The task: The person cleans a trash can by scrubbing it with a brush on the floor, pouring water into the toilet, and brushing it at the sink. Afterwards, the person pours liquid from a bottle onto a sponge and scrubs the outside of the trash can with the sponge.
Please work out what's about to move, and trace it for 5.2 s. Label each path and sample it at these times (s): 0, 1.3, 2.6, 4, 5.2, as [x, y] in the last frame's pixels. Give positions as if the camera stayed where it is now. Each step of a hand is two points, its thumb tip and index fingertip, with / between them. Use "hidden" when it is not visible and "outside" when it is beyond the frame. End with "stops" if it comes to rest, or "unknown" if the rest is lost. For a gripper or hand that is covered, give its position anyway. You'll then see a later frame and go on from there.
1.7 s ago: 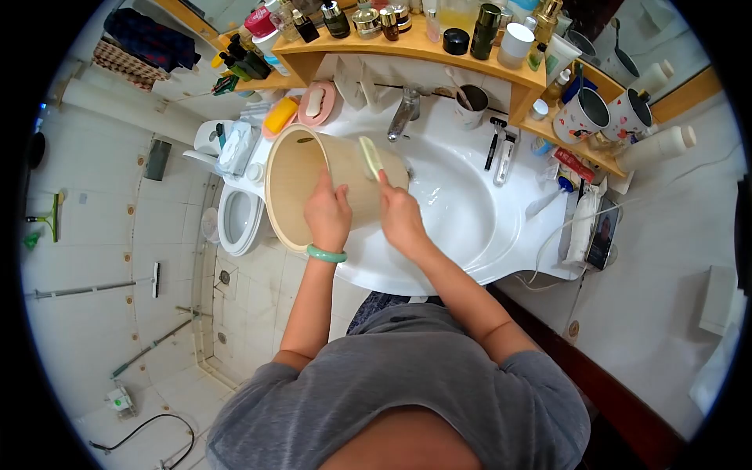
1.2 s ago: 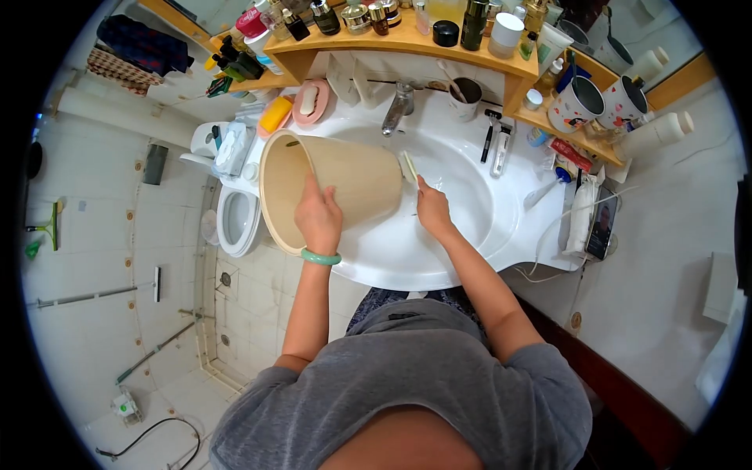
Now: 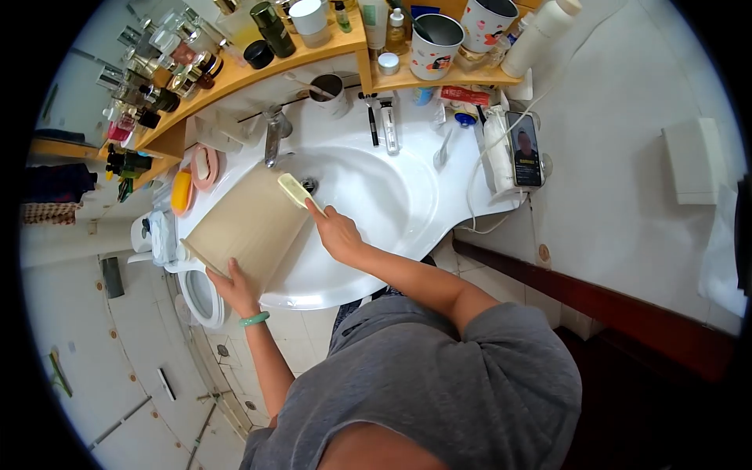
pale yellow scrub brush: [302, 199] [317, 191] [308, 184] stops
left hand: [230, 259]/[211, 255] [187, 267]/[183, 259] [194, 244]/[195, 241] [192, 252]/[193, 250] [199, 251]/[201, 248]
right hand: [325, 227]/[311, 198] [331, 207]/[323, 197] [321, 200]/[314, 193] stops

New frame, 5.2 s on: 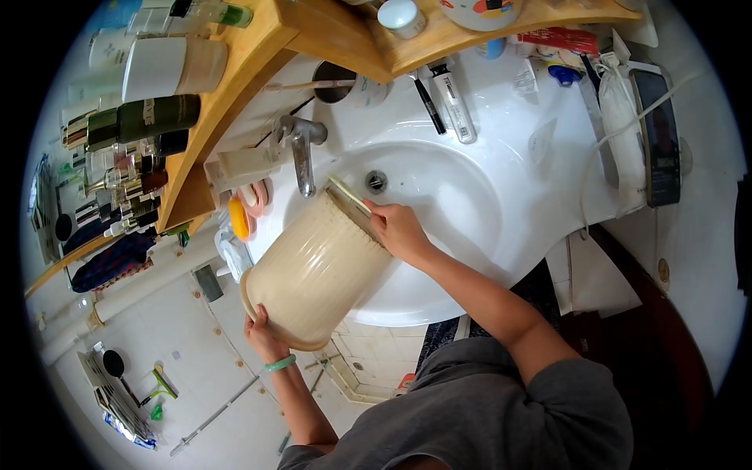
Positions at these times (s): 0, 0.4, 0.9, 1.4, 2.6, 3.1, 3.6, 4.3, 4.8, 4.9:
beige plastic trash can: [313, 268] [310, 268] [309, 275] [299, 265] [290, 268] [295, 270] [316, 268] [294, 276] stops
pale yellow scrub brush: [357, 200] [356, 199] [361, 201] [364, 211] [352, 215] [364, 213] [362, 207] [332, 198] [342, 205] [359, 214]
left hand: [258, 304]/[260, 296] [256, 304]/[260, 298] [254, 314]/[255, 306] [244, 312]/[247, 301] [258, 334]/[256, 322] [262, 331]/[262, 321] [259, 284]/[262, 279] [274, 293]/[253, 284] [272, 291]/[249, 285] [269, 289]/[245, 285]
right hand: [377, 218]/[367, 208] [377, 216]/[367, 203] [378, 216]/[367, 208] [385, 227]/[374, 215] [380, 226]/[370, 217] [385, 224]/[376, 215] [392, 230]/[380, 210] [351, 215]/[336, 195] [374, 231]/[352, 208] [390, 243]/[371, 220]

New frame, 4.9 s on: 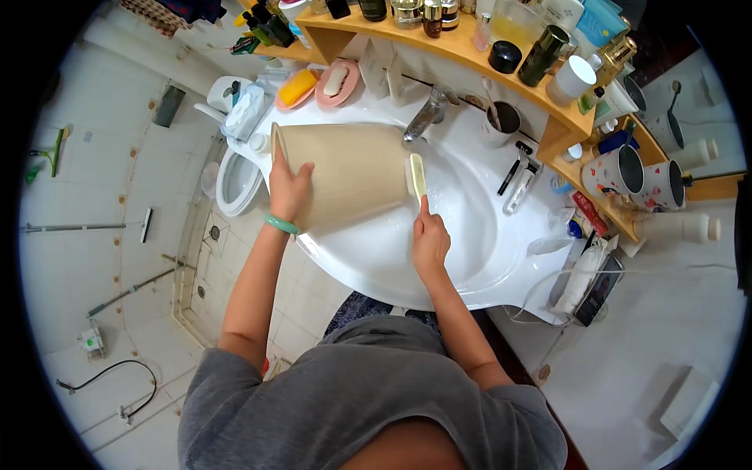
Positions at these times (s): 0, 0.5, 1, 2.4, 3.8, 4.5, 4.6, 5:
beige plastic trash can: [340, 173] [338, 175] [338, 180] [332, 188] [335, 178] [319, 179] stops
pale yellow scrub brush: [419, 186] [419, 171] [419, 165] [408, 186] [417, 170] [413, 187] [411, 181] [418, 165]
left hand: [308, 163]/[286, 139] [308, 168]/[288, 143] [308, 170]/[289, 147] [321, 183]/[296, 153] [301, 144]/[280, 138] [286, 157]/[268, 139] [283, 163]/[263, 141] [291, 169]/[268, 146]
right hand: [417, 221]/[423, 197] [417, 205]/[423, 179] [413, 199]/[423, 171] [415, 230]/[411, 195] [412, 203]/[419, 176] [414, 189]/[412, 176] [414, 182]/[411, 171] [423, 183]/[423, 169]

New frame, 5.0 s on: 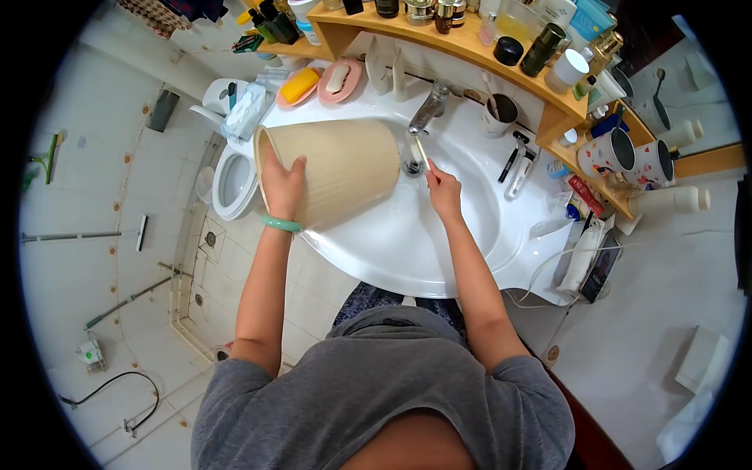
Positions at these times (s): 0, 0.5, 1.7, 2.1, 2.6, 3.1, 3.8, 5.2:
beige plastic trash can: [325, 170] [319, 169] [334, 172] [344, 173] [350, 178] [349, 174] [349, 170] [337, 176]
pale yellow scrub brush: [423, 156] [432, 189] [440, 179] [440, 187] [441, 204] stops
left hand: [303, 159]/[279, 138] [286, 161]/[263, 141] [298, 162]/[283, 147] [307, 146]/[296, 145] [320, 170]/[300, 151] [320, 169]/[289, 151] [316, 176]/[280, 154] [301, 215]/[261, 189]
right hand: [428, 173]/[427, 160] [444, 207]/[437, 191] [440, 198]/[442, 183] [442, 209]/[448, 195] [453, 194]/[461, 177] [454, 128]/[463, 102] [514, 171]/[543, 162] [507, 171]/[510, 142]

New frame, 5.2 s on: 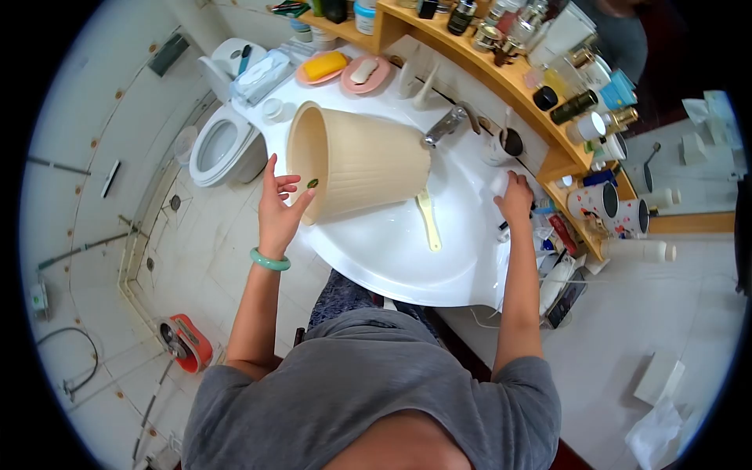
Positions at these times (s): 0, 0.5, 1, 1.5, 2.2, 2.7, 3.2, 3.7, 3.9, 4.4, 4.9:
white sponge: [501, 184] [455, 219] [429, 237] [425, 237] [434, 231] [413, 173] [419, 171] [416, 169] [416, 168] [408, 168] [424, 174]
small white bottle: [273, 109] [273, 109] [273, 109] [273, 109] [272, 99] [392, 124] [438, 145] [439, 144] [439, 147] [410, 129] [286, 81]
left hand: [312, 192]/[275, 156] [261, 204]/[245, 188] [262, 143]/[242, 124] [291, 124]/[246, 111] [287, 107]/[269, 88] [375, 136]/[411, 109] [414, 141]/[463, 139] [414, 134]/[464, 139] [412, 135]/[462, 143] [389, 128]/[432, 123] [300, 92]/[290, 70]
right hand: [500, 198]/[509, 173] [467, 196]/[445, 195] [436, 208]/[426, 221] [433, 212]/[420, 222] [443, 227]/[432, 220] [432, 170]/[415, 159] [443, 162]/[424, 150] [437, 157]/[422, 144] [438, 158]/[421, 147] [428, 165]/[413, 152] [444, 177]/[423, 159]

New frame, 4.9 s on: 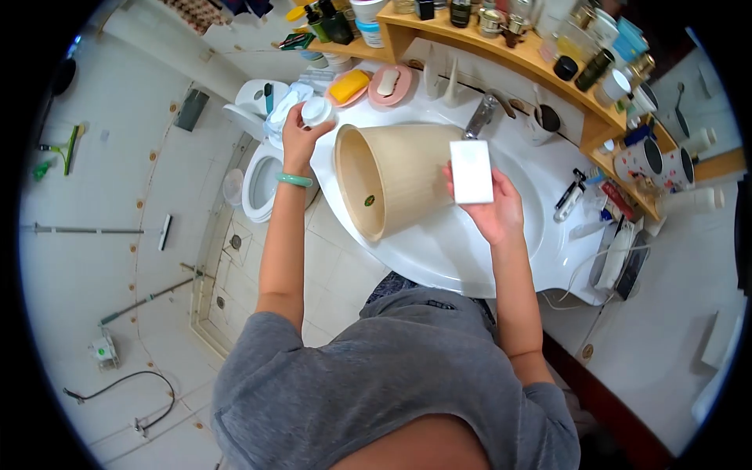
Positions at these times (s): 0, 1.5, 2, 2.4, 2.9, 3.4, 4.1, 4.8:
beige plastic trash can: [394, 176] [399, 172] [402, 164] [403, 164] [406, 170] [401, 177] [400, 183] [396, 178]
white sponge: [471, 172] [397, 160] [396, 166] [397, 176] [452, 158] [385, 150] [397, 154] [362, 129]
small white bottle: [316, 113] [309, 134] stops
left hand: [333, 120]/[316, 102] [388, 196]/[377, 178] [375, 189]/[372, 173] [375, 191]/[372, 173] [378, 201]/[376, 183] [376, 218]/[377, 204] [371, 230]/[373, 215] [369, 223]/[371, 211]
right hand: [491, 171]/[467, 157] [406, 182]/[395, 158] [402, 188]/[393, 164] [398, 194]/[393, 165] [442, 174]/[444, 150] [387, 172]/[380, 148] [399, 176]/[394, 153] [369, 143]/[363, 124]

